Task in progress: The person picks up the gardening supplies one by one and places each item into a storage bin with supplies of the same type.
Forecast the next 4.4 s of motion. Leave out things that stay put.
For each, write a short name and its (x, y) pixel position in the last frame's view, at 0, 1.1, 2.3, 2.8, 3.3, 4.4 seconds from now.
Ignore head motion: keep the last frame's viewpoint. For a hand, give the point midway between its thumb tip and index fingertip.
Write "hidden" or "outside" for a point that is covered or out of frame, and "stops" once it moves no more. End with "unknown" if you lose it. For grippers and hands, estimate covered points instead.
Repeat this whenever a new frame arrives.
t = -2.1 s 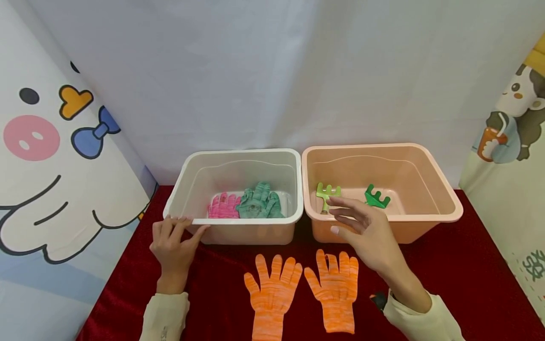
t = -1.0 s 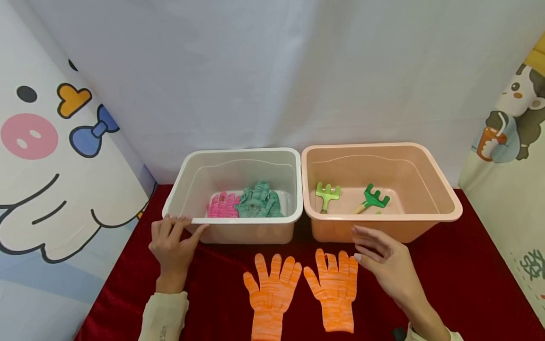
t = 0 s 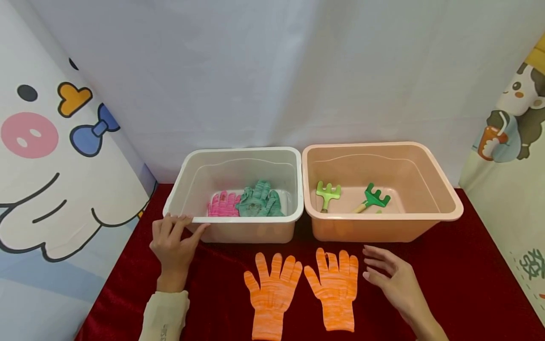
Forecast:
orange knit glove: (336, 286) (336, 286) (336, 286) (337, 281) (337, 273) (320, 259)
right hand: (355, 253) (353, 266) (341, 271) (340, 266) (338, 262) (324, 248)

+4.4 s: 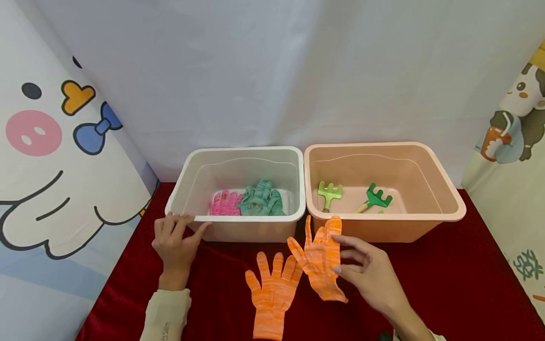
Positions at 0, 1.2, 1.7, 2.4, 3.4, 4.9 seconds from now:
orange knit glove: (322, 259) (303, 233) (296, 218) (288, 196) (271, 177) (259, 165)
right hand: (326, 248) (311, 218) (304, 205) (296, 184) (278, 163) (261, 151)

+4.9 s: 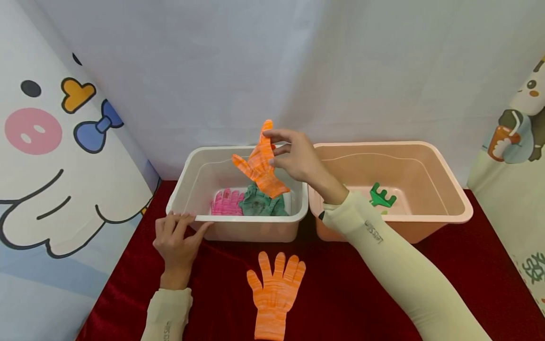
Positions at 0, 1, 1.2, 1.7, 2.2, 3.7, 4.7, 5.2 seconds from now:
orange knit glove: (261, 165) (272, 194) stops
right hand: (264, 150) (268, 153) (271, 157) (284, 178) (294, 201) (298, 258) (299, 279) (298, 281)

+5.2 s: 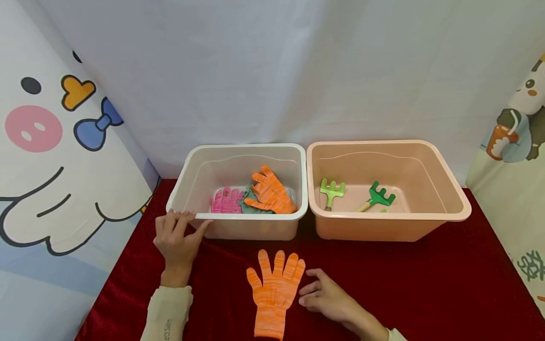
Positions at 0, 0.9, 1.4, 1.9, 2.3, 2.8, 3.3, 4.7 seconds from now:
orange knit glove: (275, 290) (274, 290) (280, 283) (284, 276) (282, 269) (279, 264) (278, 261) (269, 189)
right hand: (297, 279) (280, 281) (284, 274) (286, 267) (285, 261) (285, 255) (284, 250) (276, 186)

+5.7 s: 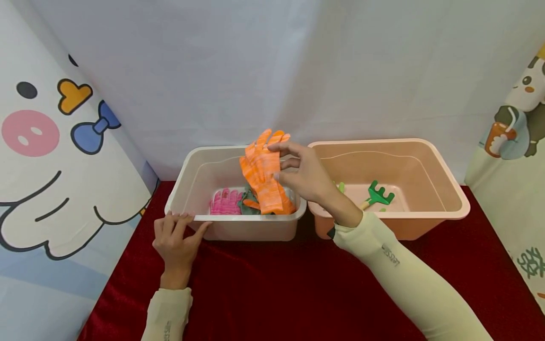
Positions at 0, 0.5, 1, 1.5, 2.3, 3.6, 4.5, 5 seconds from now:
orange knit glove: (263, 168) (261, 164) (257, 161) (255, 159) (249, 157) (261, 198) stops
right hand: (269, 163) (267, 159) (262, 156) (258, 155) (253, 151) (282, 162) (325, 183) (351, 190)

